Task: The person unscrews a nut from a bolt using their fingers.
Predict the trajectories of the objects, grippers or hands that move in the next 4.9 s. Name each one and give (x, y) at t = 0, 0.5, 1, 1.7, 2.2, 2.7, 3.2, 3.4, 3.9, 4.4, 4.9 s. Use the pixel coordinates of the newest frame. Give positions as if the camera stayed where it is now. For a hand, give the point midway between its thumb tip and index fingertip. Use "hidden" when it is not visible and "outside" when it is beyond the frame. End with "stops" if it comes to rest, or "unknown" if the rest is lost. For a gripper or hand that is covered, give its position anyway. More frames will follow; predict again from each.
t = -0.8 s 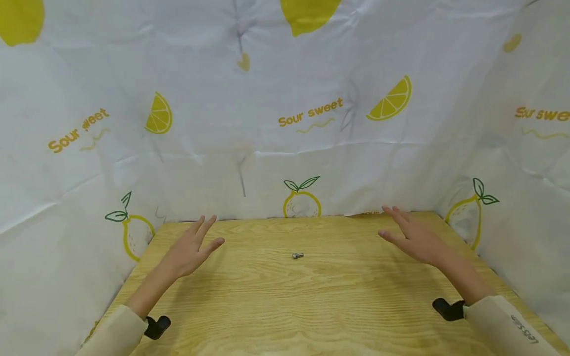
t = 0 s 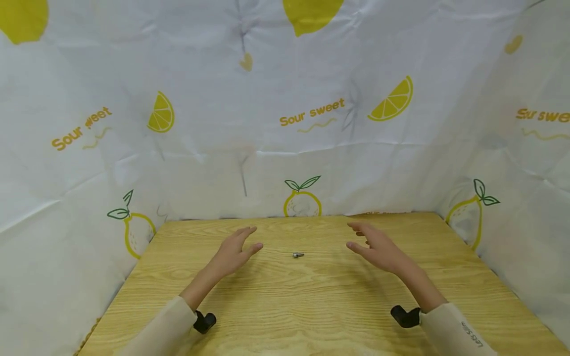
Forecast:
left hand: (266, 238) (288, 252) (303, 257) (303, 256) (307, 253) (305, 249) (306, 251) stops
right hand: (355, 234) (344, 240) (336, 245) (321, 244) (316, 240) (313, 240) (307, 248) stops

